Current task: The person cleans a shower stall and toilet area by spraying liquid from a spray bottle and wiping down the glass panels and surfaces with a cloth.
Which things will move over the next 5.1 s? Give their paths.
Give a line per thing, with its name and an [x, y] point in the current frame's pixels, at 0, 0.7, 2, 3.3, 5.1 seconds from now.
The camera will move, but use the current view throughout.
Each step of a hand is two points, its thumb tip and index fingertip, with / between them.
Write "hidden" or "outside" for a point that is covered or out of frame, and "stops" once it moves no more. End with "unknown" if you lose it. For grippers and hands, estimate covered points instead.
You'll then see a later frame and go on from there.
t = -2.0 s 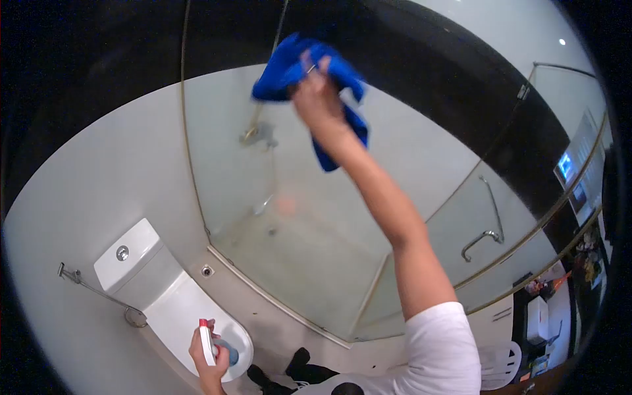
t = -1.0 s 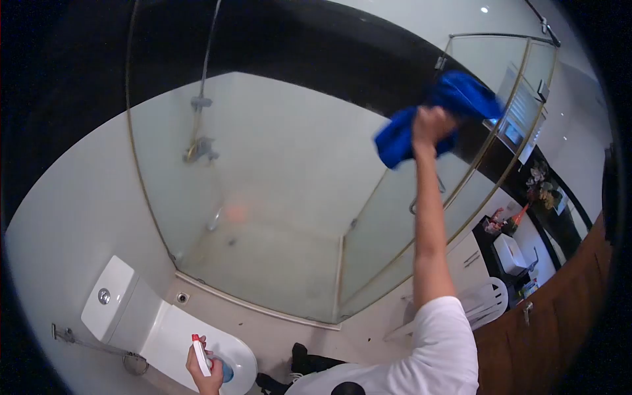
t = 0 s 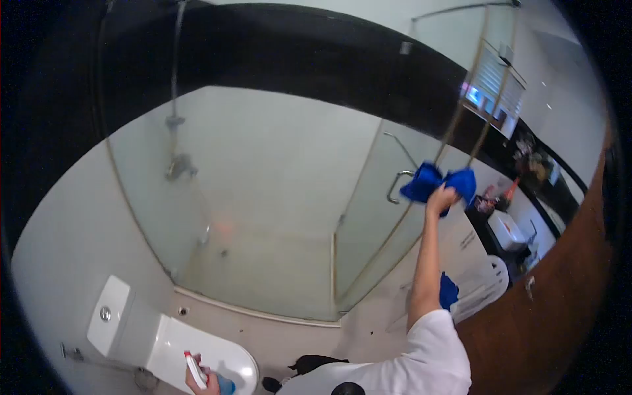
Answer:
blue microfiber cloth: [438, 186] [351, 159] [278, 303] [308, 270] hidden
spray bottle with blue liquid: [209, 378] [200, 372] [240, 331] [237, 313] [202, 336]
left hand: [210, 374]/[197, 357] [202, 371]/[185, 355] [235, 325]/[233, 324] [239, 313]/[229, 302] unknown
right hand: [442, 182]/[450, 182] [341, 155]/[345, 144] [280, 305]/[274, 303] [299, 275]/[308, 270] unknown

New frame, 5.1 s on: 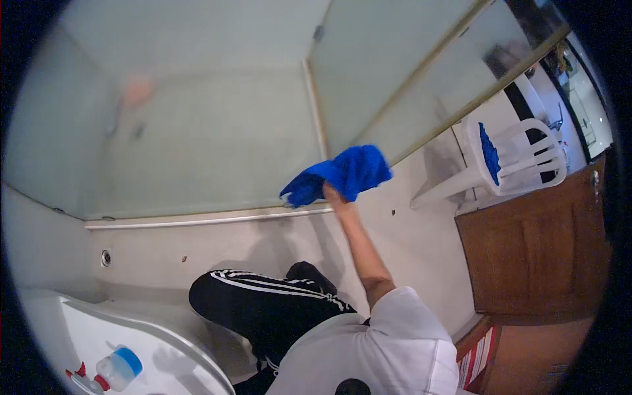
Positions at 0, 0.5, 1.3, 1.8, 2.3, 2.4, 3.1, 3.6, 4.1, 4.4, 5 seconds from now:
blue microfiber cloth: hidden [233, 122] outside hidden [89, 90] [78, 119] [35, 149] [35, 202] [18, 182] [106, 212] hidden

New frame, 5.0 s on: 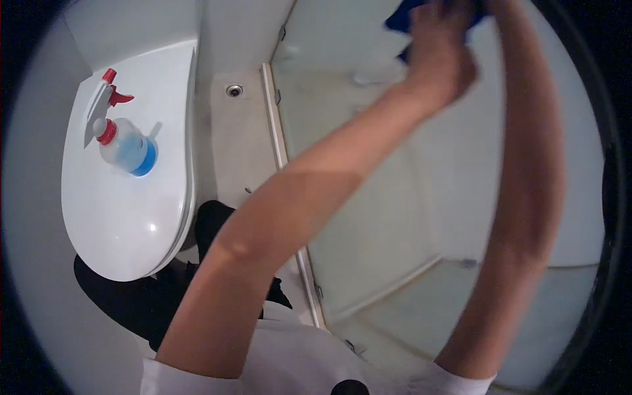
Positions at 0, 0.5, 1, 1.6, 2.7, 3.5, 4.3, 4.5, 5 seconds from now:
blue microfiber cloth: [434, 15] [311, 153] [545, 159] [317, 224] [291, 166] [280, 18] [271, 85] [279, 147] [295, 236]
spray bottle with blue liquid: [120, 140] [120, 140] [120, 140] [120, 140] [120, 140] [120, 140] [120, 140] [120, 140] [133, 118]
left hand: [442, 43]/outside [316, 213]/[326, 207] [491, 242]/[526, 213] [302, 243]/[311, 234] [237, 165]/[241, 150] [242, 158]/[244, 145] [246, 154]/[244, 143] [241, 161]/[241, 145] [137, 108]/[140, 57]
right hand: outside [310, 159]/[311, 152] [549, 142]/[550, 118] [311, 220]/[311, 205] [285, 168]/[290, 155] [273, 38]/[282, 34] [269, 77]/[275, 74] [276, 147]/[282, 144] [306, 229]/[308, 225]

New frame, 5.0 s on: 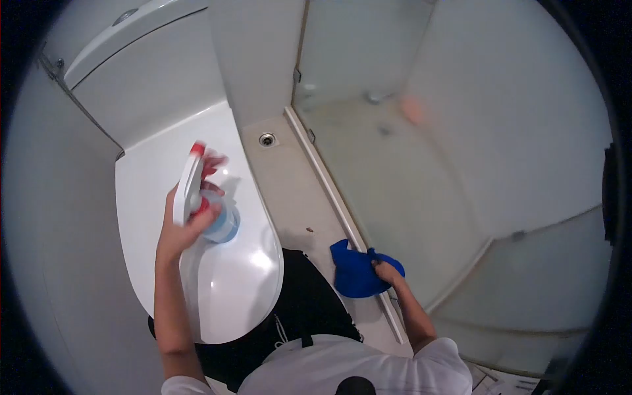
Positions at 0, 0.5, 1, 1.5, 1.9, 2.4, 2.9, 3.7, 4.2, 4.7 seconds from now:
blue microfiber cloth: [361, 271] [360, 276] [383, 234] [315, 116] [329, 20] [311, 38] [299, 109] [319, 141] [320, 112] [457, 115]
spray bottle with blue liquid: [207, 207] [312, 176] [306, 168] [278, 126] [275, 127] [274, 129] [278, 127] [274, 126] [273, 119] [272, 116]
left hand: [222, 205]/[201, 150] [320, 153]/[316, 150] [317, 158]/[314, 147] [278, 119]/[265, 105] [275, 118]/[264, 106] stops
right hand: [371, 262]/[371, 258] [370, 274]/[370, 272] [401, 219]/[402, 212] [309, 107]/[310, 107] [312, 22]/[314, 12] [303, 45]/[301, 38] [289, 102]/[290, 102] [310, 139]/[311, 135] [322, 116]/[325, 111] [486, 101]/[482, 78]

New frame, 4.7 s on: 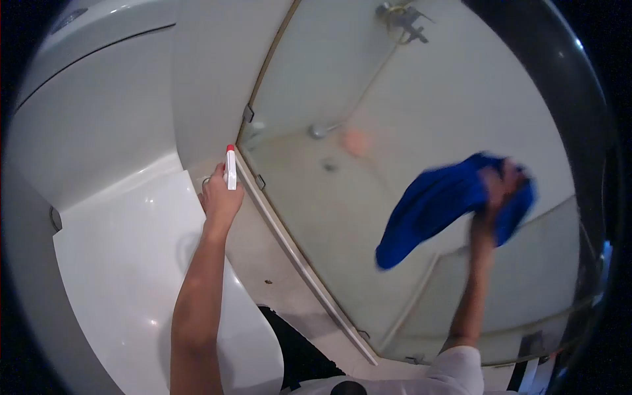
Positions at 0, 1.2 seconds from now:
blue microfiber cloth: [456, 199] [366, 264]
spray bottle with blue liquid: [227, 174] [294, 168]
left hand: [235, 184]/[223, 163] [302, 172]/[310, 144]
right hand: [484, 188]/[487, 170] [405, 259]/[402, 242]

